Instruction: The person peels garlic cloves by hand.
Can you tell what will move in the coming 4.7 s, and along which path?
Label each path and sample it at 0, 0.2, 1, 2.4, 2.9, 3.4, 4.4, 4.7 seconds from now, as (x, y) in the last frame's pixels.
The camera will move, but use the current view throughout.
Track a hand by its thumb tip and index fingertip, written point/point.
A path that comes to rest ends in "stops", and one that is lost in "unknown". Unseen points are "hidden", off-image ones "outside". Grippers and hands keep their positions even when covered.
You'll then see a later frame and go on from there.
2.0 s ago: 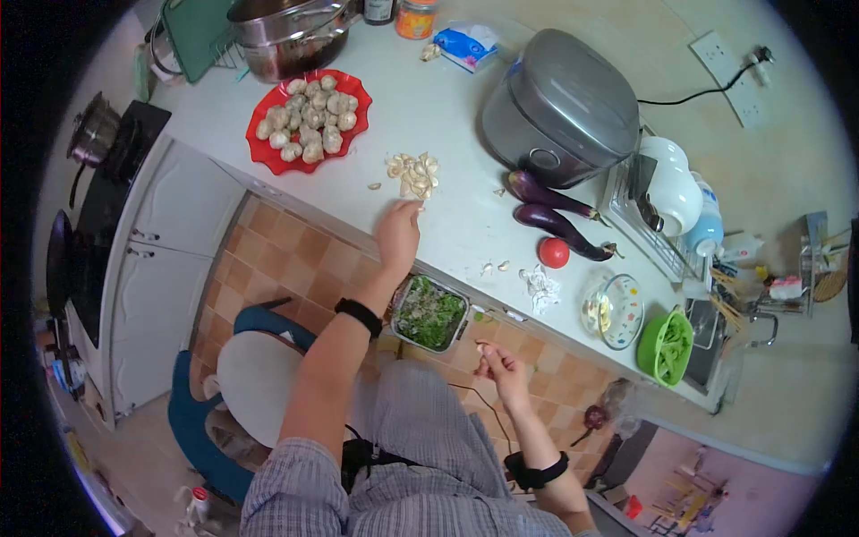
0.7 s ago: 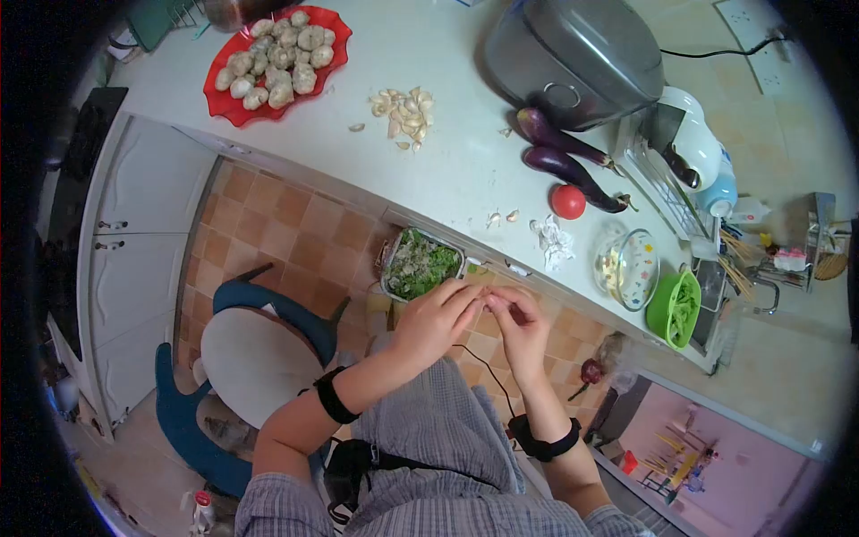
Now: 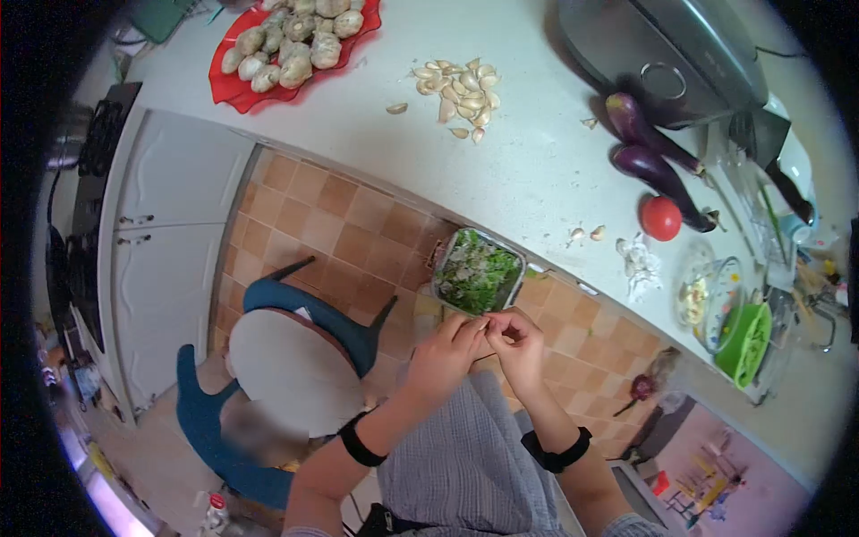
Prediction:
large garlic clove: (486, 326) (486, 320) (522, 327) (519, 319) (517, 316) (511, 311) (510, 318) (516, 313)
left hand: (484, 337)/(484, 319) (481, 330)/(480, 320) (513, 323)/(516, 317) (509, 319)/(511, 306) (513, 322)/(517, 310) (503, 310)/(509, 308) (506, 315)/(508, 316) (508, 309)/(516, 308)
right hand: (490, 325)/(488, 318) (488, 322)/(487, 319) (538, 332)/(530, 327) (529, 327)/(530, 323) (527, 330)/(530, 324) (543, 321)/(535, 325) (516, 325)/(515, 325) (532, 317)/(522, 319)

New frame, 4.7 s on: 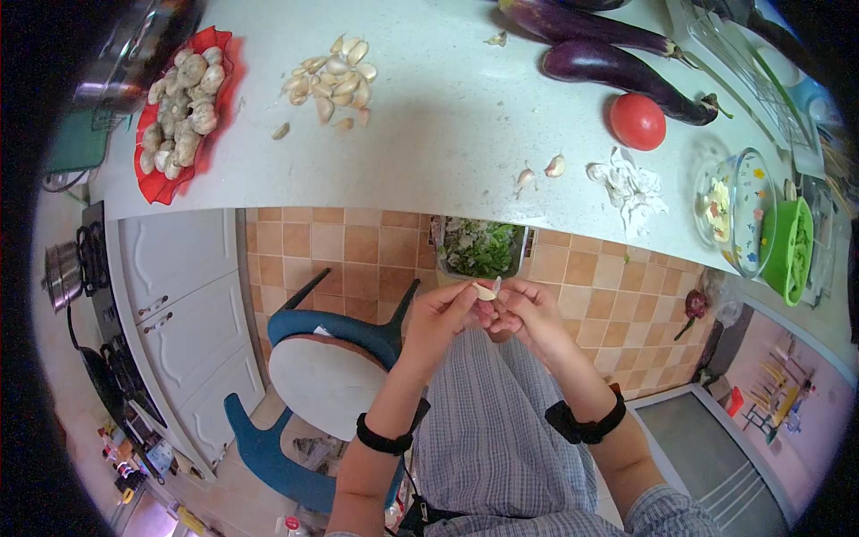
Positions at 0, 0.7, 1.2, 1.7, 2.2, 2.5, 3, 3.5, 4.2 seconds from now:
large garlic clove: (485, 291) (480, 293) (467, 287) (478, 297) (480, 295) (477, 295) (465, 289) (481, 296) (476, 297)
left hand: (471, 291)/(486, 284) (480, 304)/(485, 279) (471, 301)/(478, 281) (481, 313)/(480, 279) (484, 312)/(485, 277) (480, 310)/(482, 278) (462, 299)/(470, 271) (475, 315)/(478, 276) (473, 310)/(478, 281)

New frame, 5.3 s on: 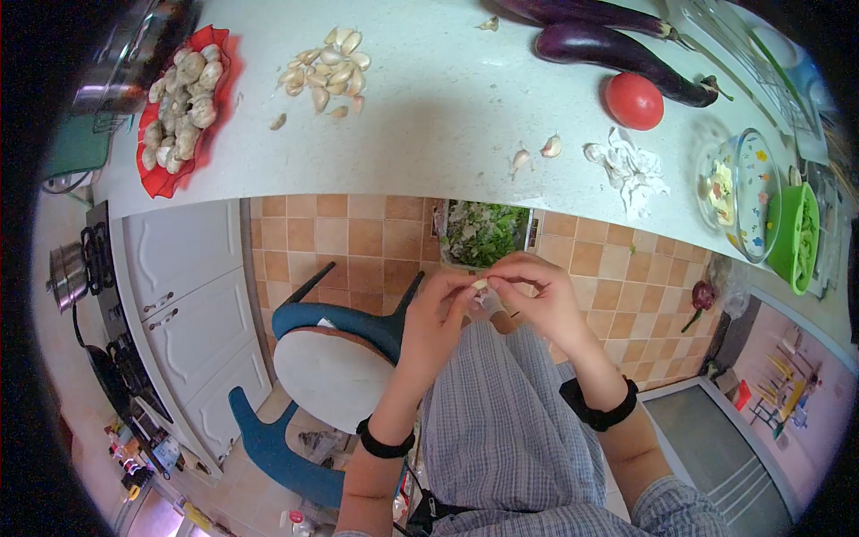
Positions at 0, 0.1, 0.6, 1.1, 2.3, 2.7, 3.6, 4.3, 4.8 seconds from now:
large garlic clove: (481, 283) (480, 285) (483, 282) (474, 277) (483, 273) (509, 280) (503, 279) stops
left hand: (469, 292)/(469, 281) (470, 291)/(471, 284) (470, 286)/(474, 281) (456, 276)/(468, 273) (476, 281)/(478, 263) (499, 284)/(498, 275) (495, 281)/(509, 273) (497, 282)/(497, 261) (494, 287)/(496, 265)
right hand: (498, 283)/(492, 274) (496, 286)/(492, 276) (494, 278)/(488, 273) (492, 277)/(489, 258) (504, 283)/(505, 274) (527, 271)/(519, 269) (538, 277)/(537, 259) (517, 284)/(515, 273) (515, 283)/(512, 274)

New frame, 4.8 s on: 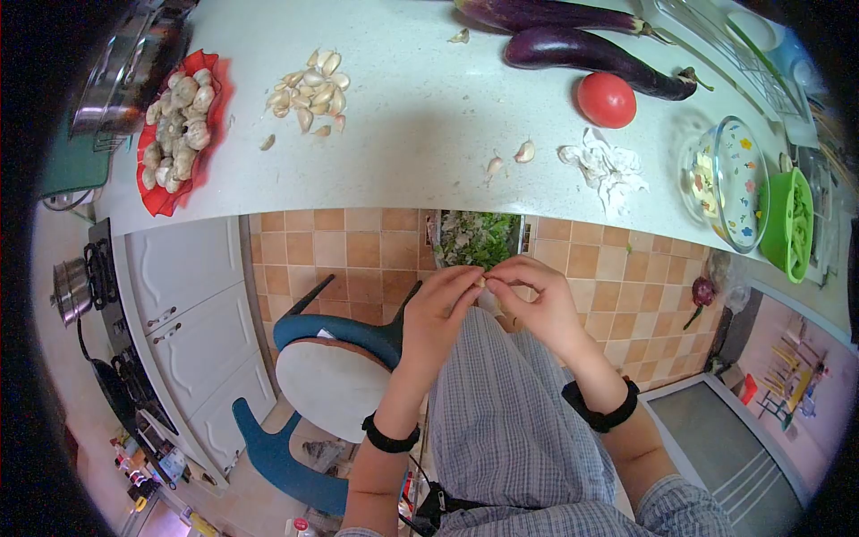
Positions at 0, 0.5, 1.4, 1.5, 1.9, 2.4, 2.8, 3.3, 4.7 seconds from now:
large garlic clove: (482, 281) (483, 283) (464, 267) (454, 263) (357, 192) (401, 168) (638, 236) hidden hidden
left hand: (475, 291)/(476, 270) (476, 294)/(479, 275) (449, 270)/(468, 261) (438, 267)/(459, 257) (354, 204)/(353, 194) (406, 186)/(399, 162) (630, 250)/(638, 227) (758, 233)/(755, 217) (453, 298)/(455, 289)
right hand: (496, 286)/(492, 278) (496, 285)/(490, 279) (510, 265)/(508, 263) (508, 265)/(510, 262) (513, 280)/(504, 282) (527, 270)/(514, 255) (524, 288)/(518, 284) (626, 358)/(616, 355) (502, 157)/(496, 153)

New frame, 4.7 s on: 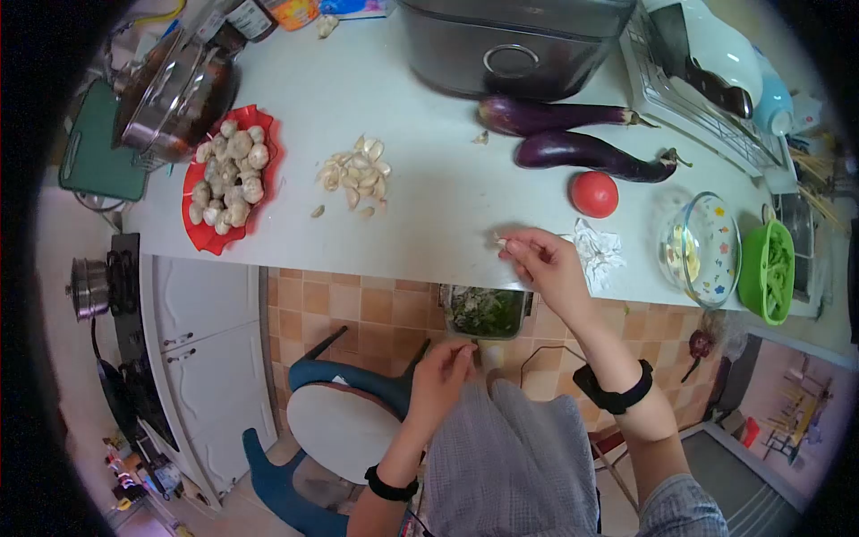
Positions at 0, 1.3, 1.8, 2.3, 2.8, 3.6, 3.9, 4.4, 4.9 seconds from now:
small pinkish garlic clove: (502, 242) (475, 341) (467, 340) (470, 347) (466, 345) (449, 335) (459, 344) (462, 351) (463, 349)
left hand: (468, 353)/(469, 347) (462, 333)/(477, 334) (455, 337)/(467, 329) (464, 348)/(469, 342) (451, 346)/(463, 343) (446, 342)/(449, 331) (456, 353)/(457, 337) (455, 360)/(454, 349) (456, 357)/(456, 347)
right hand: (510, 250)/(505, 245) (488, 341)/(484, 340) (480, 348)/(475, 337) (483, 349)/(479, 344) (480, 345)/(475, 343) (472, 349)/(472, 344) (471, 347)/(465, 335) (471, 347)/(465, 342) (473, 345)/(466, 343)

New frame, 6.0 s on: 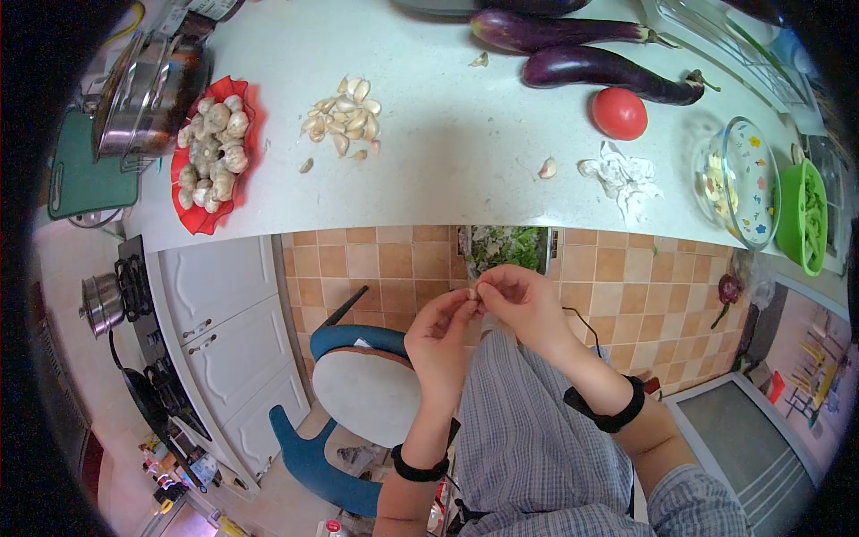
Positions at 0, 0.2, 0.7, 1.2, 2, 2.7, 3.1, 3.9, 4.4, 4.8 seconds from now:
left hand: (468, 305)/(465, 293) (455, 303)/(455, 289) (455, 299)/(454, 284) (458, 289)/(459, 278) (464, 287)/(468, 277) (460, 298)/(472, 290) (475, 304)/(470, 281) (474, 297)/(465, 281) (480, 297)/(477, 276) (476, 300)/(475, 287)
right hand: (481, 291)/(475, 286) (477, 292)/(470, 291) (474, 294)/(472, 280) (480, 290)/(478, 267) (487, 297)/(486, 288) (482, 302)/(485, 299) (490, 308)/(495, 303) (492, 290)/(492, 274) (497, 286)/(490, 281) (495, 289)/(491, 285)

